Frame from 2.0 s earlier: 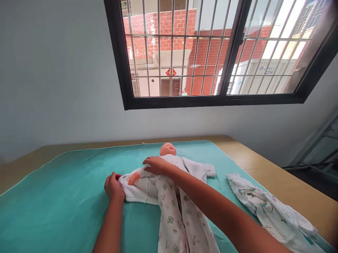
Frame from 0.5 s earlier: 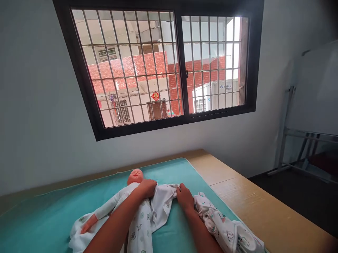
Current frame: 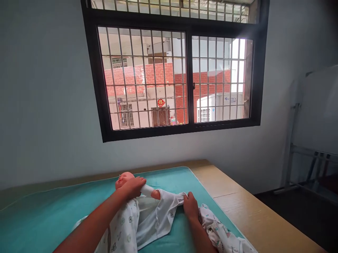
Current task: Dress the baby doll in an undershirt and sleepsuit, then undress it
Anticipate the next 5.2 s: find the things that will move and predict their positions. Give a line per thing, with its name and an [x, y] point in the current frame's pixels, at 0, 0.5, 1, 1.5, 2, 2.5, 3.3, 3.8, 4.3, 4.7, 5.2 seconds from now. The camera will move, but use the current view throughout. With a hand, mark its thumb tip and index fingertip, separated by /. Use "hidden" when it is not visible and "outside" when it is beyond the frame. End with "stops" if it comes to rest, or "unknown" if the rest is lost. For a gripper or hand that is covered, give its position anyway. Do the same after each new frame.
baby doll with white cloth body: [124, 197] [123, 198] [122, 211] stops
white baby undershirt: [160, 214] [159, 214] [149, 223] stops
white baby pants with pastel print: [124, 232] [124, 232] [124, 232] outside outside outside outside outside outside outside outside
left hand: [137, 191]/[142, 189] [141, 193]/[145, 191] [128, 200]/[129, 197] [116, 207]/[116, 204] [117, 205]/[113, 210] [111, 206]/[108, 213] [115, 231]/[112, 237] [109, 227]/[103, 242] [104, 234]/[108, 243] outside outside
right hand: [187, 196]/[187, 199] [186, 195]/[186, 199] [174, 194]/[175, 189] [138, 201]/[140, 198] [136, 201]/[140, 200] [141, 199]/[145, 199] [136, 230]/[145, 224] [137, 218]/[146, 221] [137, 219]/[140, 225] outside/[145, 245] outside

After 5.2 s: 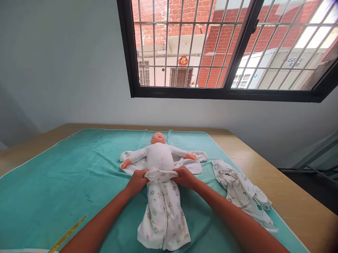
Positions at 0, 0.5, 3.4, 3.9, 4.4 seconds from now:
white baby pants with pastel print: [163, 209] [163, 209] hidden hidden [173, 238]
left hand: [151, 177]/[148, 181] [154, 172]/[151, 177] [168, 136]/[173, 136] unknown
right hand: [174, 179]/[177, 181] [170, 173]/[174, 177] unknown

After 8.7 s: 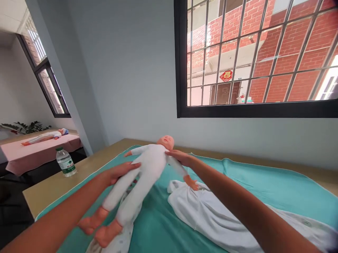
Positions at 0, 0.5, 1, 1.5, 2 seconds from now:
baby doll with white cloth body: [149, 165] [129, 167] [128, 170] stops
white baby undershirt: [211, 216] [211, 216] [210, 213] [220, 221] [217, 215]
right hand: [166, 153]/[165, 156] [141, 160]/[141, 160] [253, 206]/[252, 203] [304, 241]/[299, 241] [293, 237]/[290, 221]

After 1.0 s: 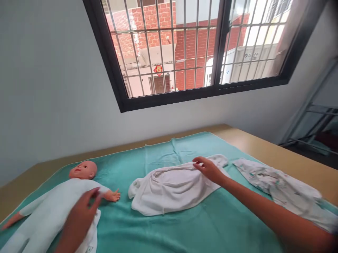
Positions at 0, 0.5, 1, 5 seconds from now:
white baby undershirt: [172, 188] [179, 189] [177, 185] hidden
left hand: [99, 196]/[100, 194] [153, 172]/[153, 175] [146, 192]/[147, 192] outside
right hand: [195, 164]/[193, 162] [217, 169]/[216, 170] [214, 170]/[211, 162] [327, 244]/[303, 228]

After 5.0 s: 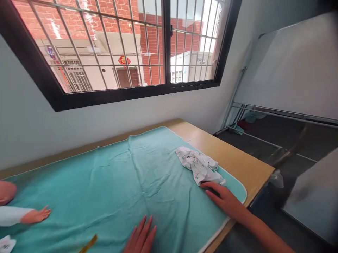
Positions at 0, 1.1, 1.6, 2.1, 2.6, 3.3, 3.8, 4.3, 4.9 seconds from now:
white baby top with teal print: [196, 164] [196, 164] [196, 164] [196, 164] [196, 164] [193, 165] [194, 169] [176, 147] [144, 149]
teal changing mat: [108, 197] [137, 167] [137, 171] [135, 182] [140, 184] [132, 185] stops
left hand: [153, 251]/[158, 228] [136, 141]/[132, 138] [133, 150]/[131, 147] [210, 218]/[206, 194] [245, 226]/[232, 196] [196, 165]/[193, 159] [196, 170]/[195, 159] [169, 119]/[169, 120] [85, 110]/[76, 112]
right hand: [206, 192]/[201, 187] [169, 125]/[170, 126] [168, 125]/[171, 127] [207, 151]/[212, 154] [223, 169]/[228, 172] [212, 164]/[209, 157] [205, 158]/[201, 158] [205, 118]/[203, 121] [185, 138]/[190, 139]

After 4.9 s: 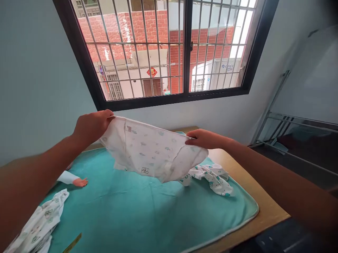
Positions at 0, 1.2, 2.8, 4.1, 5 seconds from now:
white baby top with teal print: [153, 150] [148, 200] [140, 185] [141, 169] [148, 166]
left hand: [115, 115]/[110, 116] [116, 197]/[113, 200] [91, 162]/[97, 161] [146, 176]/[148, 179] [106, 182]/[110, 179]
right hand: [185, 143]/[191, 146] [146, 167]/[148, 164] [148, 142]/[154, 147] [160, 155]/[160, 154] [172, 160]/[172, 160]

